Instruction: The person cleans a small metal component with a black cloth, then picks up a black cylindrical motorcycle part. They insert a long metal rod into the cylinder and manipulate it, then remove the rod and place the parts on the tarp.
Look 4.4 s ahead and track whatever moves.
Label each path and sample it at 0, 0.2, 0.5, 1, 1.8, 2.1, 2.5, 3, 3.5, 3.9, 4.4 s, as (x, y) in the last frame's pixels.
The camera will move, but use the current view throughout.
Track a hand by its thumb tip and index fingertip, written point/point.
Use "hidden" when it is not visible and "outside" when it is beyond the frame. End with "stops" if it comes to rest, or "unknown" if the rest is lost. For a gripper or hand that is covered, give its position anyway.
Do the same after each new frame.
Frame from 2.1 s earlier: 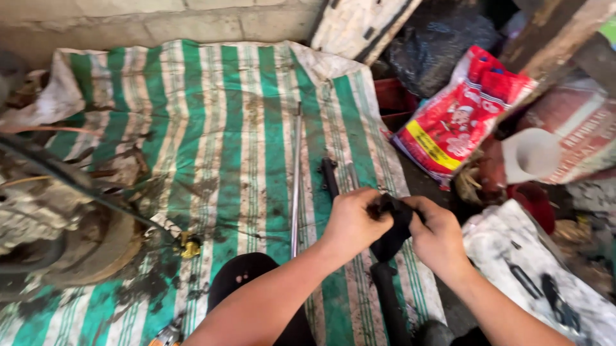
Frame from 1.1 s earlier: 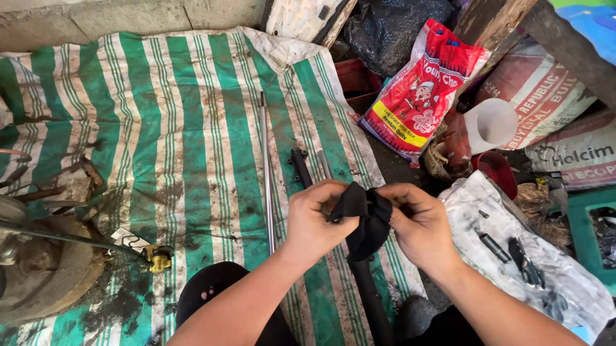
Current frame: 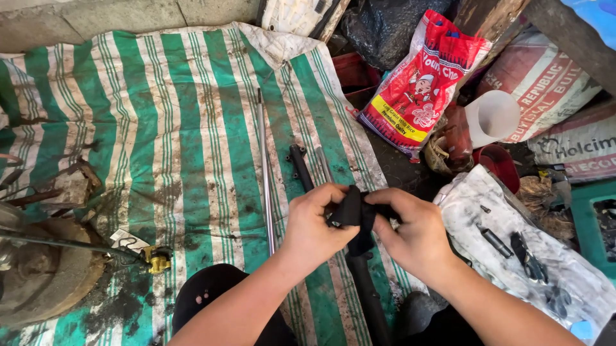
black cloth rag: (356, 217) (362, 228) (369, 215) (364, 224) (361, 225) (359, 225) (361, 230) (366, 234) (363, 234) stops
small metal bolt: hidden hidden (364, 201) (371, 208) (371, 214) (372, 215) (373, 216) (375, 217) hidden hidden hidden
left hand: (354, 214)/(348, 208) (359, 213)/(351, 209) (355, 201)/(346, 198) (362, 210)/(350, 202) (364, 212)/(357, 206) (367, 222)/(354, 216) (368, 222)/(350, 219) (363, 214)/(342, 222) (367, 224)/(350, 219) (363, 218)/(361, 212) (365, 225)/(356, 217)
right hand: (375, 215)/(368, 201) (372, 209)/(364, 205) (392, 198)/(380, 186) (388, 214)/(381, 193) (377, 225)/(376, 210) (386, 222)/(374, 215) (381, 220)/(376, 210) (387, 222)/(385, 208) (382, 225)/(379, 217) (379, 225)/(376, 217) (378, 226)/(373, 216)

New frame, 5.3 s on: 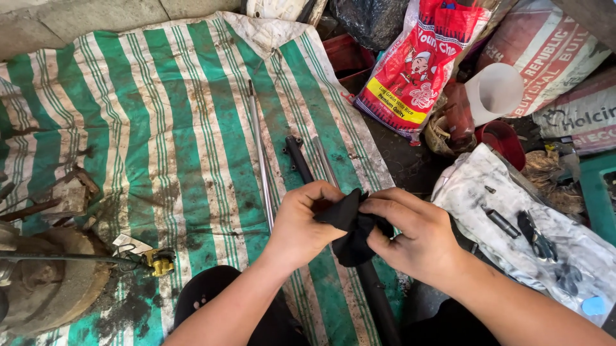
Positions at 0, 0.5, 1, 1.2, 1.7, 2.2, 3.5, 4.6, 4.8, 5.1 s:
black cloth rag: (352, 225) (350, 212) (366, 222) (355, 233) (454, 179) (548, 172) (462, 172) hidden hidden (459, 172)
small metal bolt: hidden hidden hidden hidden (384, 185) (387, 193) (384, 196) (450, 171) (482, 166) outside
black fork leg with chrome tube: (369, 277) (369, 277) (369, 277) (369, 277) (369, 277) (369, 277) (369, 277) (369, 276) (369, 275) (365, 256)
left hand: (358, 216)/(342, 214) (339, 197)/(330, 183) (361, 210)/(358, 187) (363, 205)/(359, 196) (379, 187)/(380, 187) (383, 196)/(384, 196) (379, 196)/(379, 199) (394, 280)/(381, 294) (403, 300)/(387, 299) (392, 261)/(386, 263)
right hand: (377, 220)/(363, 208) (381, 211)/(371, 191) (382, 207)/(384, 187) (377, 214)/(375, 195) (532, 152)/(538, 134) (583, 148)/(587, 135) (479, 175)/(489, 165) (447, 180)/(453, 171) (480, 173)/(491, 168) outside

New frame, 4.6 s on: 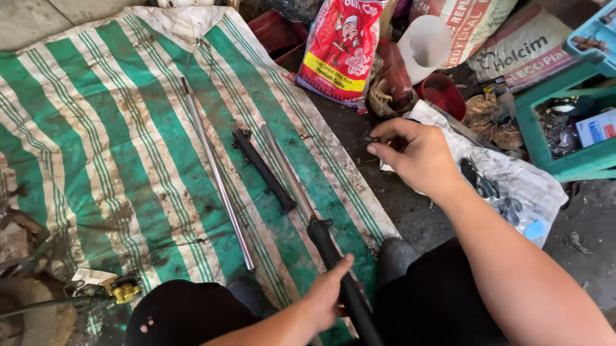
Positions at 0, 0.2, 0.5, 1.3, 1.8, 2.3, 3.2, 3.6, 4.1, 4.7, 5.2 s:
small metal bolt: (372, 139) (397, 128) (534, 113) (397, 192) (393, 187) (384, 183) (387, 192) (387, 193) (378, 195) (367, 200) (363, 204)
black fork leg with chrome tube: (329, 254) (330, 252) (315, 238) (277, 154) (303, 172) (310, 175) (274, 155) (268, 149) (276, 165) (267, 170) (272, 163)
left hand: (349, 253)/(343, 268) (363, 269)/(349, 271) (339, 237)/(335, 240) (281, 129)/(280, 137) (307, 145)/(303, 151) (315, 157)/(314, 160) (275, 127)/(275, 133) (266, 120)/(265, 125) (275, 132)/(276, 138) (268, 144)/(269, 148) (272, 139)/(270, 143)
right hand: (371, 149)/(374, 139) (397, 136)/(405, 128) (529, 126)/(539, 122) (393, 199)/(389, 182) (394, 197)/(391, 186) (389, 192)/(385, 180) (390, 202)/(387, 190) (389, 204)/(386, 191) (382, 201)/(375, 189) (375, 207)/(367, 193) (372, 213)/(364, 197)

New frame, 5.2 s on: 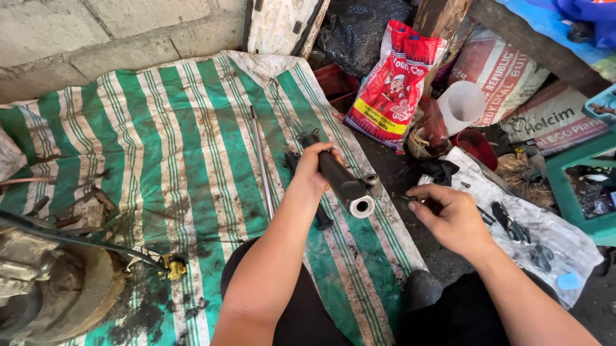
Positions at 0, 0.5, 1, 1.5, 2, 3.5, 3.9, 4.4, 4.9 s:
small metal bolt: (406, 198) (411, 196) (386, 196) (372, 211) (367, 218) (348, 181) (347, 176) (350, 170) hidden
black fork leg with chrome tube: (329, 166) (323, 156) (320, 152) (316, 152) (311, 148) (319, 150) stops
left hand: (335, 146)/(332, 150) (327, 135)/(324, 139) (322, 130)/(320, 134) (318, 129)/(317, 134) (303, 133)/(313, 133) (311, 132)/(319, 135) (316, 133)/(322, 142) stops
right hand: (413, 206)/(408, 193) (415, 200)/(408, 189) (388, 207)/(387, 194) (373, 219)/(373, 211) (369, 229)/(368, 220) (353, 191)/(353, 180) (354, 182)/(355, 180) (357, 176)/(359, 180) (360, 184)/(358, 176)

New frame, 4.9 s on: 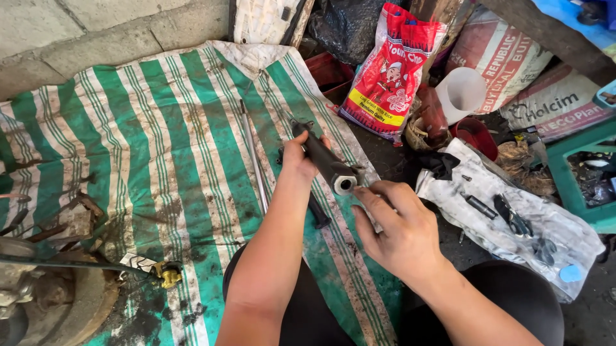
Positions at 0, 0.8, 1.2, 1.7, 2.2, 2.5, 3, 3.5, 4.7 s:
black fork leg with chrome tube: (317, 151) (296, 155) (300, 154) (318, 153) (312, 149) (319, 148) (322, 149) (321, 148) (318, 153)
long L-shaped hex key: hidden hidden hidden hidden (395, 235) (380, 221) (375, 214) (372, 208) (367, 235)
left hand: (308, 131)/(317, 140) (294, 134)/(309, 136) (300, 135)/(315, 136) (312, 131)/(318, 136) (301, 129)/(313, 132) (307, 130)/(317, 132) (311, 131)/(320, 134) stops
right hand: (360, 201)/(358, 192) outside outside (444, 80)/(445, 78) (468, 320)/(456, 301) (421, 278)/(415, 274) (385, 268)/(377, 255) (394, 247)/(388, 218) (377, 292)/(366, 249)

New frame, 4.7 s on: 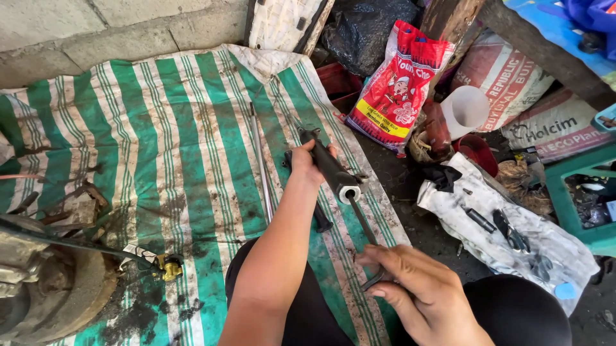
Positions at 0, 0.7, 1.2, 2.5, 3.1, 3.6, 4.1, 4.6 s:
long L-shaped hex key: (369, 235) (377, 236) (373, 235) (378, 233) (368, 238) (366, 248) (370, 234) (382, 235)
left hand: (315, 141)/(323, 145) (315, 143)/(322, 146) (317, 142)/(325, 146) (314, 140)/(323, 145) (314, 142)/(323, 147) (315, 144)/(324, 148) (315, 141)/(326, 148) (331, 140)/(331, 141)
right hand: (375, 289)/(367, 249) (381, 262)/(391, 257) (365, 269)/(382, 233) (373, 225)/(363, 227) (352, 228)/(352, 225) (352, 233)/(352, 229) (357, 226)/(353, 221) (356, 221)/(363, 220)

